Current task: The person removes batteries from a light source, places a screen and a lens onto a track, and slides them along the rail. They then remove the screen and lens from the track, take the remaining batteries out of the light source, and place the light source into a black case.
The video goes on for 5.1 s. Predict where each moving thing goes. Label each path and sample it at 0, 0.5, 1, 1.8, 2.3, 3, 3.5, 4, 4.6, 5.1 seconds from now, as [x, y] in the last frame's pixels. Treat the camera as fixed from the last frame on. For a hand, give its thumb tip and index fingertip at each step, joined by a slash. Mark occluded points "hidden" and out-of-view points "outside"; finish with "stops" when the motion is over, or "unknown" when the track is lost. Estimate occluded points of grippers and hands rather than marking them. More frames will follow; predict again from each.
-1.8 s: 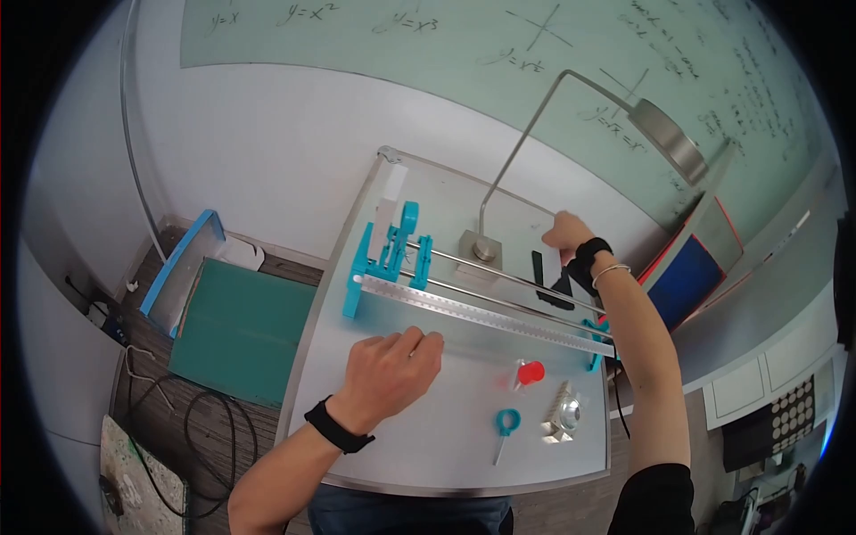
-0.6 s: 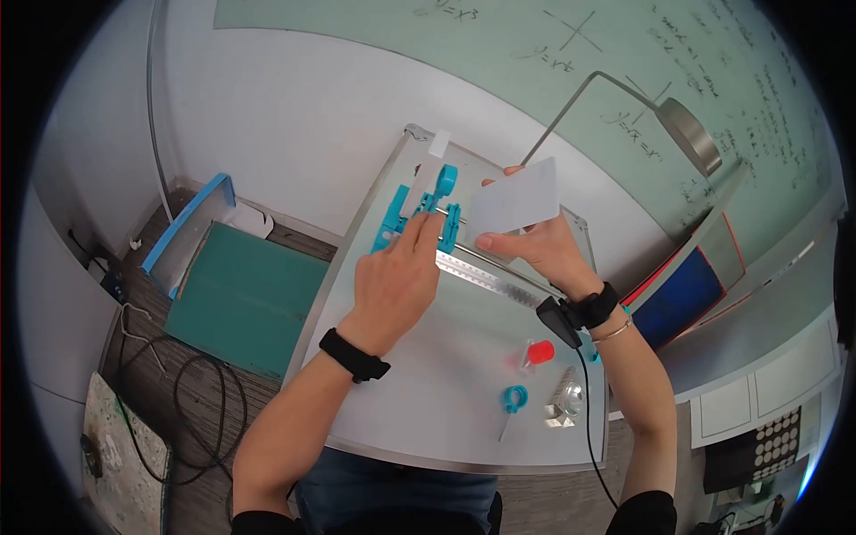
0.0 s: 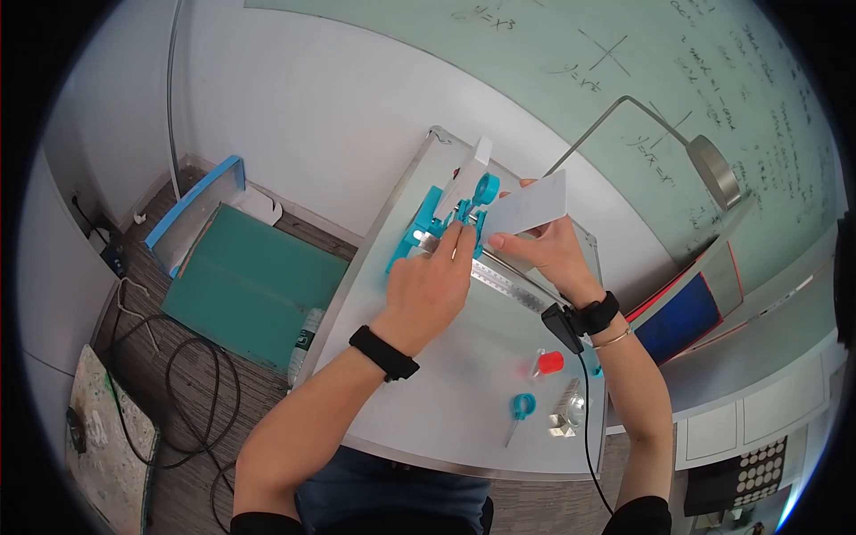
white card screen: [527, 206] [527, 204] [519, 201] [514, 202] [529, 215] [563, 241] [570, 246] [582, 257] [608, 280] [606, 279]
teal ring lens on sliding mount: [487, 190] [487, 190] [487, 190] [487, 190] [496, 197] [512, 208] [537, 225] [546, 233] [557, 242] [583, 263]
teal sliding screen holder: [479, 235] [479, 235] [479, 235] [483, 231] [501, 243] [529, 265] [538, 270] [551, 278] [578, 297] [577, 298]
left hand: [451, 262]/[463, 234] [452, 263]/[462, 235] [455, 264]/[464, 234] [471, 277]/[479, 236] [479, 282]/[487, 240] [490, 292]/[497, 253] [516, 298]/[523, 269] [525, 302]/[530, 276] [536, 307]/[543, 284] [557, 322]/[564, 304]
right hand: [490, 244]/[520, 184] [492, 246]/[519, 185] [483, 250]/[504, 192] [475, 257]/[497, 204] [493, 275]/[513, 218] [525, 292]/[539, 239] [531, 297]/[549, 246] [546, 305]/[562, 256] [574, 323]/[587, 277] [571, 323]/[585, 276]

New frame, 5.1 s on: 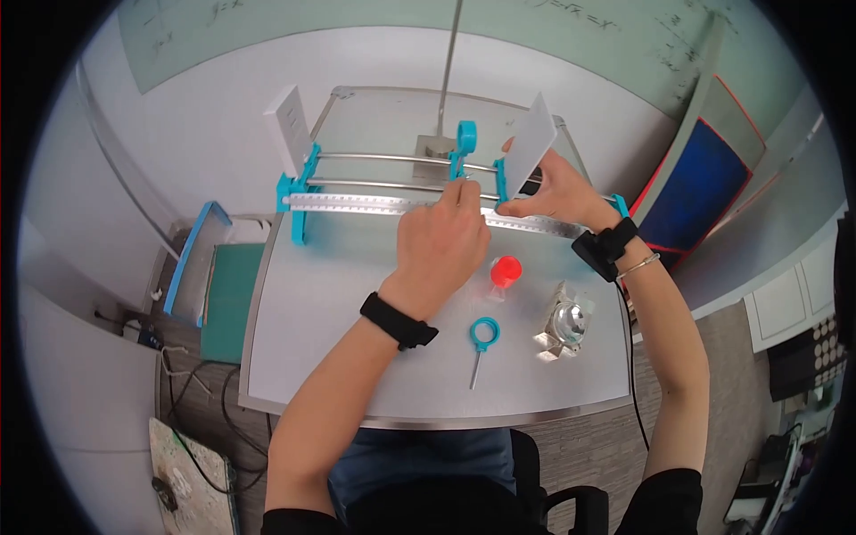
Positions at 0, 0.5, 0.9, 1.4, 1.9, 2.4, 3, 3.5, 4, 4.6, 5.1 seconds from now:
white card screen: [530, 144] [558, 152] [593, 164] [591, 163] [625, 178] [627, 177] [650, 188] [647, 186] [695, 186] [688, 200] [569, 122]
teal ring lens on sliding mount: [465, 138] [466, 138] [478, 140] [534, 152] [534, 152] [572, 163] [575, 164] [581, 165] [620, 178] [543, 154] [328, 128]
teal sliding screen holder: [502, 182] [526, 186] [559, 194] [555, 193] [590, 202] [591, 202] [613, 209] [610, 209] [623, 214] [546, 185] [364, 159]
left hand: [473, 221]/[468, 196] [471, 222]/[468, 195] [487, 221]/[485, 196] [536, 231]/[536, 210] [535, 231]/[534, 208] [567, 235]/[570, 215] [569, 234]/[569, 218] [579, 238]/[576, 220] [622, 245]/[631, 222] [560, 241]/[561, 224] [371, 202]/[365, 195]
right hand: [503, 215]/[504, 154] [529, 219]/[532, 158] [567, 226]/[568, 169] [565, 223]/[565, 169] [601, 235]/[599, 181] [604, 235]/[600, 181] [622, 239]/[622, 192] [623, 237]/[618, 191] [663, 223]/[668, 172] [648, 243]/[653, 191] [535, 173]/[561, 131]

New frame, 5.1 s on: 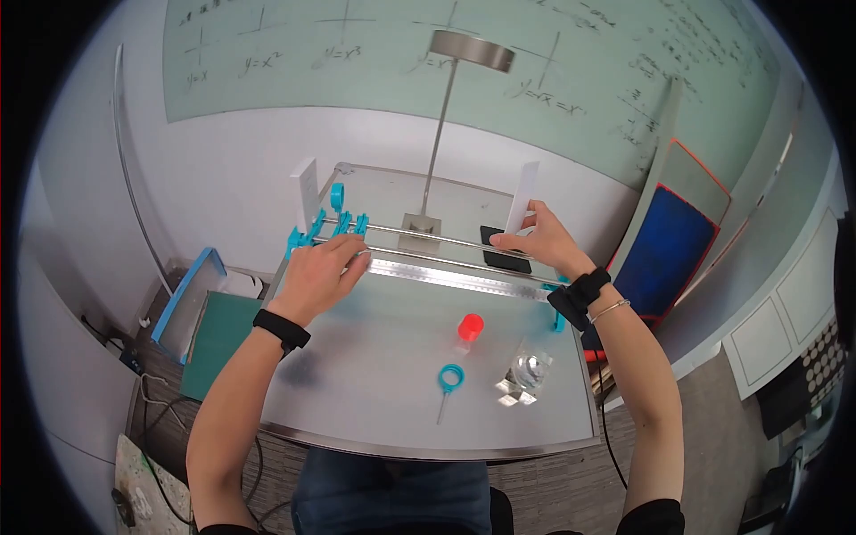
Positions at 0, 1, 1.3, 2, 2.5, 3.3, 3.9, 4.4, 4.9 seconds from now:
white card screen: [522, 201] hidden hidden [364, 211] stops
black pinhole card: [498, 245] hidden hidden [493, 242] [498, 244] [499, 188] [452, 324] [388, 200] [362, 183]
teal sliding screen holder: [361, 226] [341, 231] stops
left hand: [364, 259]/[360, 253] [375, 309]/[374, 295] [375, 310]/[377, 298] [375, 307]/[375, 299] [375, 307]/[375, 297] [375, 295]/[372, 283] [406, 320]/[421, 351] [323, 260]/[317, 223] [323, 260]/[313, 228]
right hand: [493, 243]/[519, 209] [357, 220]/[383, 217] [348, 219]/[382, 208] [479, 246]/[513, 241] [484, 248]/[509, 244] [493, 178]/[498, 192] [427, 376]/[409, 286] [351, 250]/[373, 180] [325, 225]/[356, 179]

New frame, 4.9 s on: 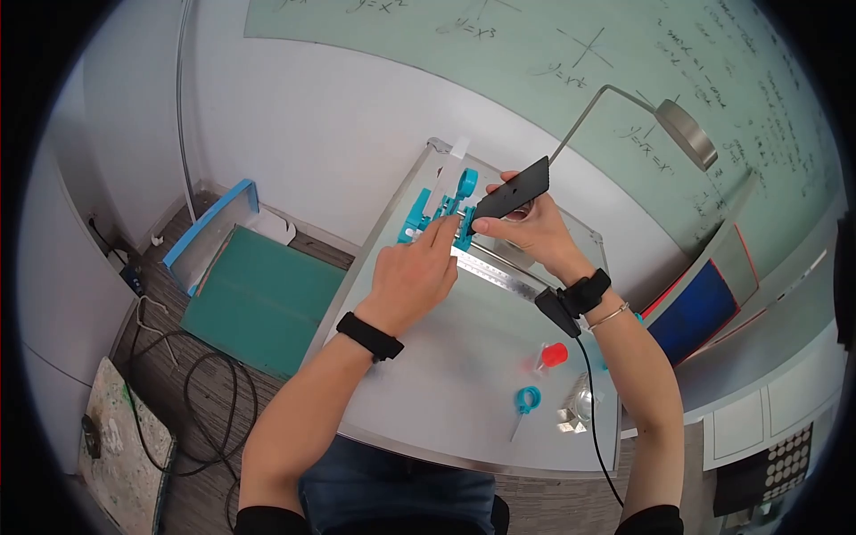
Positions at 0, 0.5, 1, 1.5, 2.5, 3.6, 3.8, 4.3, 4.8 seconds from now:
black pinhole card: [514, 191] [508, 189] [503, 187] [492, 191] [516, 199] [550, 228] [550, 226] [549, 225] [585, 250]
teal ring lens on sliding mount: [467, 183] [467, 183] [467, 183] [467, 183] [478, 190] [483, 192] [502, 203] [525, 218] [522, 216]
teal sliding screen holder: [465, 229] [465, 229] [465, 229] [464, 224] [490, 234] [521, 254] [521, 254] [521, 254] [554, 273]
right hand: [477, 227]/[501, 181] [471, 234]/[497, 180] [470, 233]/[494, 182] [455, 250]/[477, 192] [480, 263]/[502, 204] [517, 282]/[532, 229] [516, 281]/[532, 227] [516, 281]/[534, 226] [551, 301]/[566, 247]

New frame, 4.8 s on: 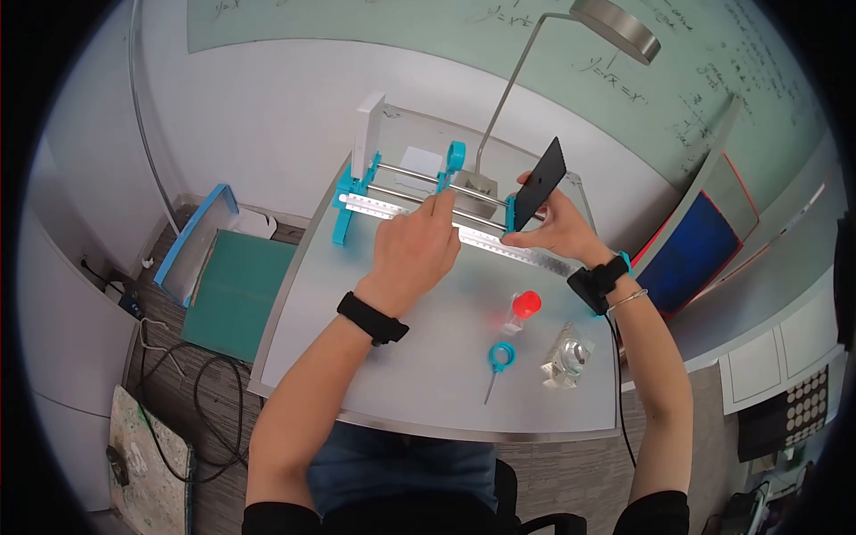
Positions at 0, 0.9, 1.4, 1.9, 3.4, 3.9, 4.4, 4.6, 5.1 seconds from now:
black pinhole card: [539, 183] [547, 187] [548, 188] [549, 188] [577, 204] [579, 205] [612, 222] stops
teal ring lens on sliding mount: [455, 156] [510, 178] [511, 178] [510, 178] [547, 196] [550, 197] [549, 195] [567, 205] [582, 211]
teal sliding screen holder: [510, 214] [522, 217] [519, 218] [518, 218] [558, 232] [561, 233] [587, 247] stops
left hand: [448, 233]/[446, 197] [495, 251]/[499, 220] [498, 243]/[499, 218] [490, 241]/[497, 218] [526, 256]/[540, 234] [530, 257]/[546, 235] [528, 259]/[540, 236] [546, 262]/[558, 240] [559, 270]/[571, 248]
right hand: [507, 244]/[519, 185] [517, 247]/[530, 188] [515, 247]/[526, 190] [516, 245]/[526, 188] [549, 259]/[561, 204] [552, 259]/[564, 204] [584, 272]/[590, 217] stops

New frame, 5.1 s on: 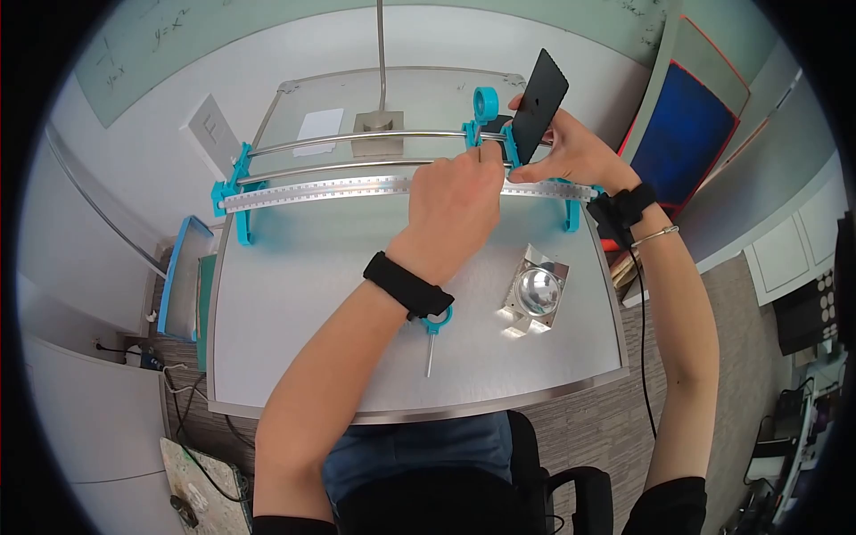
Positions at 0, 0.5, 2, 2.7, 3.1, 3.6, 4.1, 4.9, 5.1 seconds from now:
black pinhole card: [538, 106] [542, 106] [579, 114] [604, 122] stops
teal ring lens on sliding mount: [486, 104] [487, 105] [525, 109] [524, 111] [523, 110] [545, 114] stops
teal sliding screen holder: [510, 147] [512, 149] [548, 152] [572, 157] [575, 158] [575, 158] [576, 156] [582, 159] [585, 160]
left hand: [474, 188]/[483, 155] [477, 187]/[482, 158] [517, 188]/[519, 172] [514, 188]/[517, 173] [514, 187]/[518, 171] [539, 191]/[543, 174] [539, 192]/[544, 176] [546, 202]/[546, 176] [546, 200]/[549, 168]
right hand: [515, 179]/[508, 108] [520, 180]/[513, 110] [556, 184]/[549, 118] [580, 189]/[572, 123] [582, 187]/[575, 124] [584, 187]/[576, 124] [583, 188]/[576, 123] [590, 194]/[583, 127] [591, 191]/[581, 125]

